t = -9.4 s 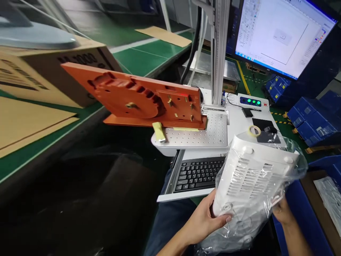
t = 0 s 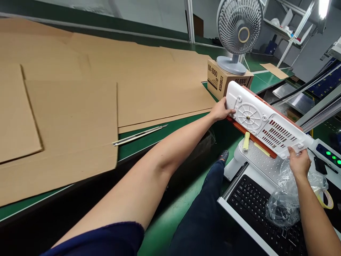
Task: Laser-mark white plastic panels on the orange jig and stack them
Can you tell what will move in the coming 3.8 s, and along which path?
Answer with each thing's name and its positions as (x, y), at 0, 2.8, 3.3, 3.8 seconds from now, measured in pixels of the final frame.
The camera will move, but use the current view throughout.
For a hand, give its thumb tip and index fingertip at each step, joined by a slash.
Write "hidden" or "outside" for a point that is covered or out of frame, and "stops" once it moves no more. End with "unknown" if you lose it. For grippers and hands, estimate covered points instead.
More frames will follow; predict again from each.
white vented plastic panel: (264, 124) hidden hidden (278, 140)
clear plastic bag: (288, 196) hidden hidden (293, 239)

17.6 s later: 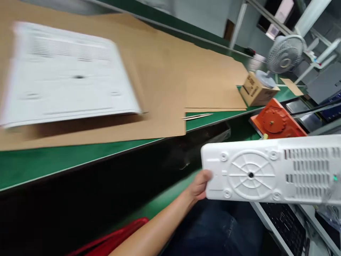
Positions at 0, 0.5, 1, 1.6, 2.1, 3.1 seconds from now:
white vented plastic panel: (274, 172) (280, 186) (296, 182) (283, 135) (280, 131) (282, 130)
clear plastic bag: hidden hidden (339, 255) (294, 206) (289, 196) (289, 195)
left hand: (210, 172)/(227, 160) (236, 167)/(243, 158) (266, 147)/(260, 137) (260, 112)/(258, 105) stops

